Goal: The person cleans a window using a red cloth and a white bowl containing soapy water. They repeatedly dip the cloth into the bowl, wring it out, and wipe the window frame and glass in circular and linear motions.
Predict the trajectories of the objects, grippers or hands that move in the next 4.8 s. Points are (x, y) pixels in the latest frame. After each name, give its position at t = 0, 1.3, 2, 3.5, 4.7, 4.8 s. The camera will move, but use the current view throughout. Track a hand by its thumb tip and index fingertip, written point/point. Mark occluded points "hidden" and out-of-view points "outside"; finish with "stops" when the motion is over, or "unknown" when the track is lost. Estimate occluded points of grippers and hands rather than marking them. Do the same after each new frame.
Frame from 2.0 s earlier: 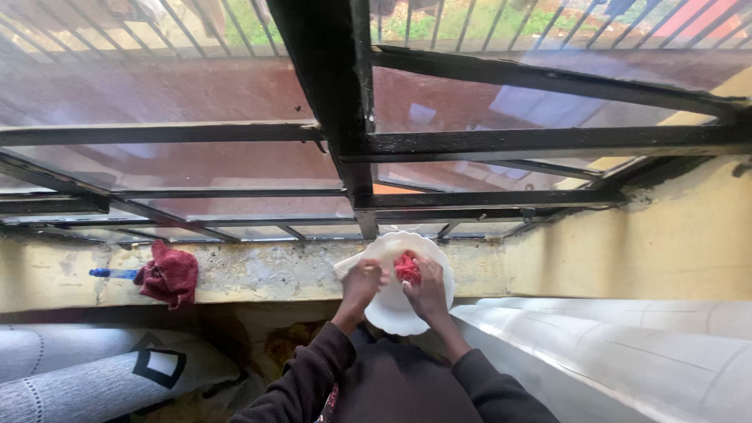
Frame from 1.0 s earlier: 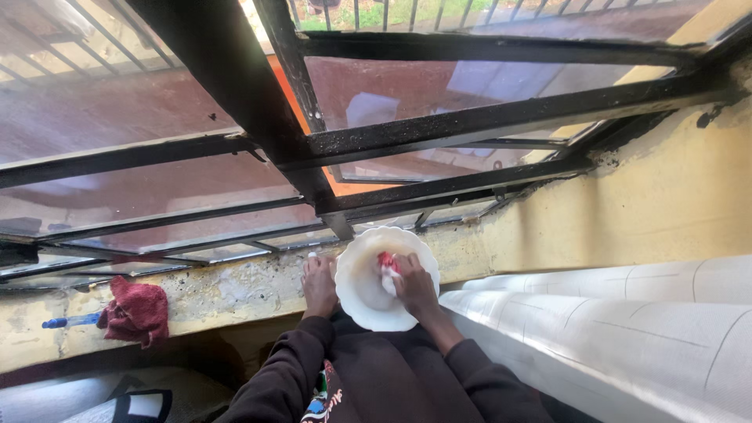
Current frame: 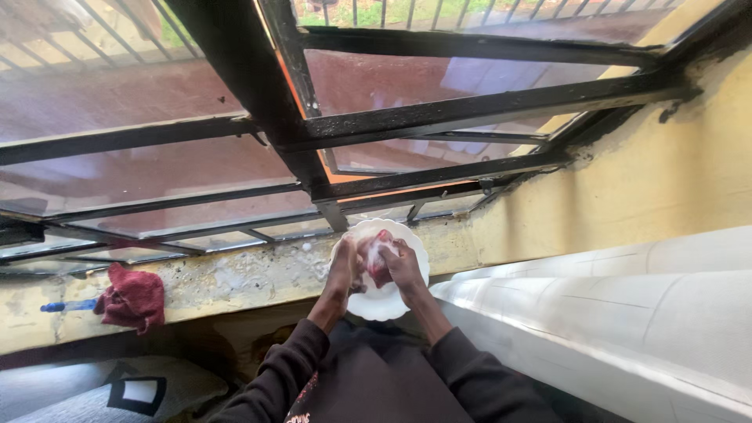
red cleaning cloth: (377, 256) (378, 261) (382, 264) (376, 258) (388, 268) (392, 266)
left hand: (341, 241)/(358, 245) (370, 253)/(389, 250) (357, 247)/(386, 247) (366, 253)/(382, 251) (375, 260)/(394, 262) (372, 262)/(391, 260)
right hand: (382, 247)/(379, 245) (370, 276)/(388, 244) (388, 271)/(385, 258) (379, 262)/(381, 248) (402, 259)/(397, 254) (409, 255)/(403, 249)

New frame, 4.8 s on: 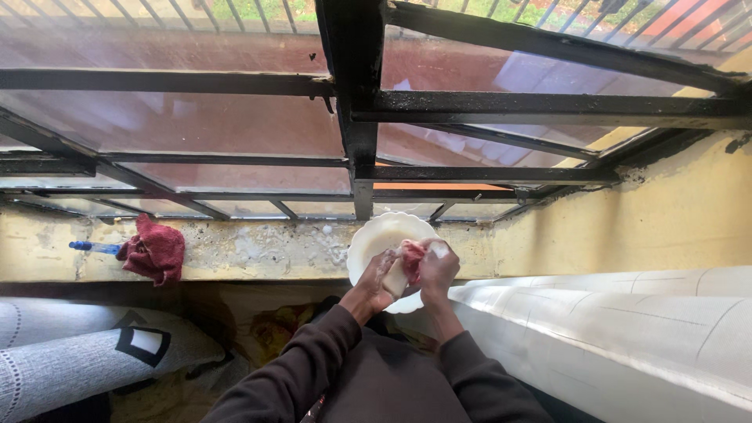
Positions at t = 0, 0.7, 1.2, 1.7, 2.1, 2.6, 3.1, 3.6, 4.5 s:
red cleaning cloth: (412, 257) (421, 251) (402, 253) (409, 257) (402, 257) (397, 244) (400, 254) (394, 256) (402, 264)
white soap bar: (396, 277) (396, 272) (386, 272) (377, 272) (343, 255) (323, 260) (319, 240) (323, 255) (323, 255)
left hand: (393, 250)/(411, 251) (393, 264)/(407, 244) (380, 244)/(406, 239) (381, 250)/(391, 249) (347, 241)/(353, 233) (324, 253)/(330, 244) (318, 254)/(326, 252) (359, 235)/(360, 235) (394, 240)/(405, 259)
right hand: (430, 249)/(425, 243) (434, 249)/(429, 231) (391, 255)/(408, 235) (416, 251)/(419, 236) (406, 245)/(403, 247) (406, 240)/(396, 232) (396, 248)/(395, 241) (386, 241)/(389, 247) (406, 259)/(396, 257)

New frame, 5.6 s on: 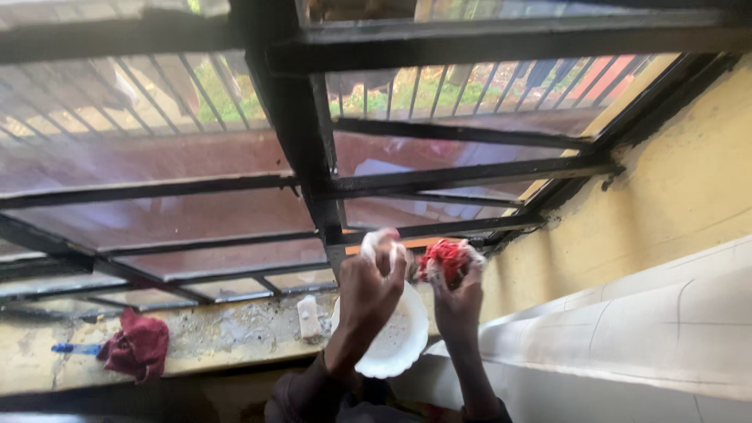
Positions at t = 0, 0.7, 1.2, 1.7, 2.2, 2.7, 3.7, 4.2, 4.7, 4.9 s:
red cleaning cloth: (445, 260) (473, 203) (475, 210) (476, 214) (478, 219) (353, 240) (357, 239) (504, 224) (358, 240) (392, 239)
black-framed hinged window panel: (461, 133) (456, 116) (465, 106) (460, 96) stops
left hand: (396, 259)/(388, 244) (409, 197)/(377, 161) (407, 206)/(398, 165) (402, 199)/(402, 177) (396, 226)/(401, 215) (340, 269)/(352, 264) (338, 263)/(363, 255) (369, 264)/(389, 284) (351, 272)/(369, 265) (346, 259)/(372, 274)
right hand: (436, 263)/(452, 249) (461, 201)/(492, 186) (463, 204)/(488, 183) (380, 229)/(392, 208) (474, 221)/(482, 208) (349, 260)/(344, 243) (347, 261)/(338, 247) (508, 229)/(511, 213) (355, 266)/(352, 251) (403, 251)/(398, 236)

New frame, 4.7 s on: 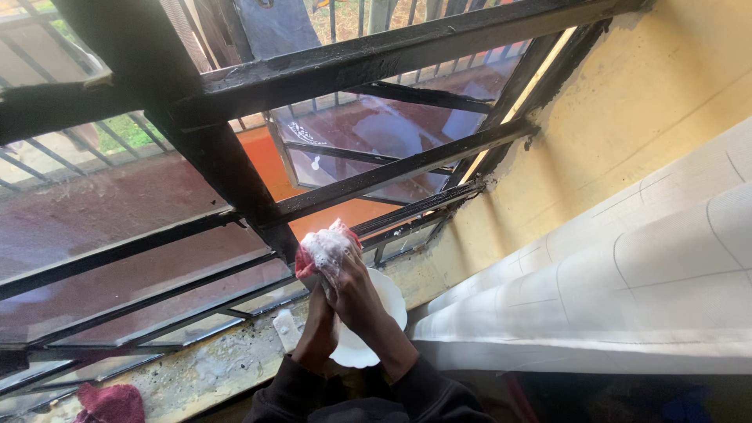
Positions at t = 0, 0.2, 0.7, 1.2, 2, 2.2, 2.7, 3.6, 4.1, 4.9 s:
red cleaning cloth: (322, 250) (355, 240) (352, 236) (408, 213) (315, 191) (436, 155) (286, 211) (324, 186) (478, 155) (496, 132)
left hand: (326, 281)/(341, 269) (317, 270)/(347, 275) (304, 289)/(337, 290) (310, 284)/(335, 291) (316, 274)/(344, 282) (317, 276)/(342, 283) (332, 272)/(354, 283) (326, 282)/(349, 288) (319, 285)/(342, 293) (327, 283)/(350, 293)
right hand: (327, 276)/(319, 263) (369, 247)/(360, 235) (345, 225)/(347, 225) (412, 212)/(417, 198) (309, 198)/(316, 190) (427, 138)/(441, 125) (278, 210)/(302, 190) (324, 198)/(341, 182) (497, 137)/(505, 124) (508, 145)/(531, 125)

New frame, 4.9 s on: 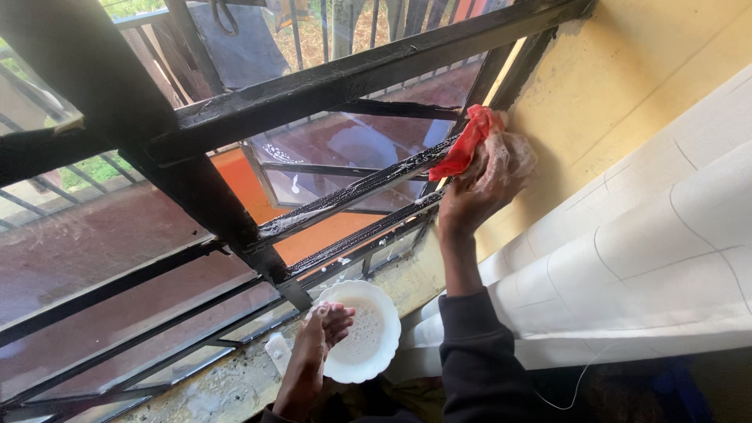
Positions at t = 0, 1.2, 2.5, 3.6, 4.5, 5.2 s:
red cleaning cloth: (468, 141) (336, 193) (444, 150) (360, 190) (445, 156) (340, 236)
left hand: (320, 303)/(344, 310) (333, 293)/(354, 302) (328, 294)/(349, 302) (333, 289)/(352, 295) (337, 294)/(356, 302) (327, 296)/(352, 295)
right hand: (481, 153)/(499, 132) (322, 219)/(331, 202) (467, 119)/(454, 127) (390, 155)/(369, 182) (476, 118)/(461, 123) (336, 232)/(329, 218)

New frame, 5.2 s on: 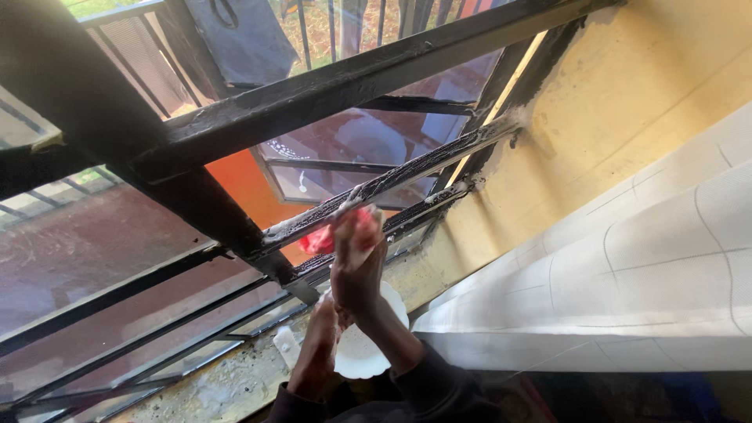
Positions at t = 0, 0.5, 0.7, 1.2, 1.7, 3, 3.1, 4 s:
red cleaning cloth: (343, 231) (431, 209) (379, 236) (420, 206) (440, 201) (331, 252) (321, 266) (364, 260)
left hand: (331, 292)/(356, 291) (330, 289)/(351, 294) (328, 290)/(349, 294) (304, 289)/(331, 293) (320, 292)/(347, 296) (300, 314)/(327, 314) stops
right hand: (339, 228)/(332, 213) (439, 222)/(433, 202) (372, 251)/(368, 235) (416, 217)/(416, 193) (446, 186)/(450, 196) (326, 269)/(329, 255) (317, 287)/(322, 267) (362, 269)/(351, 262)

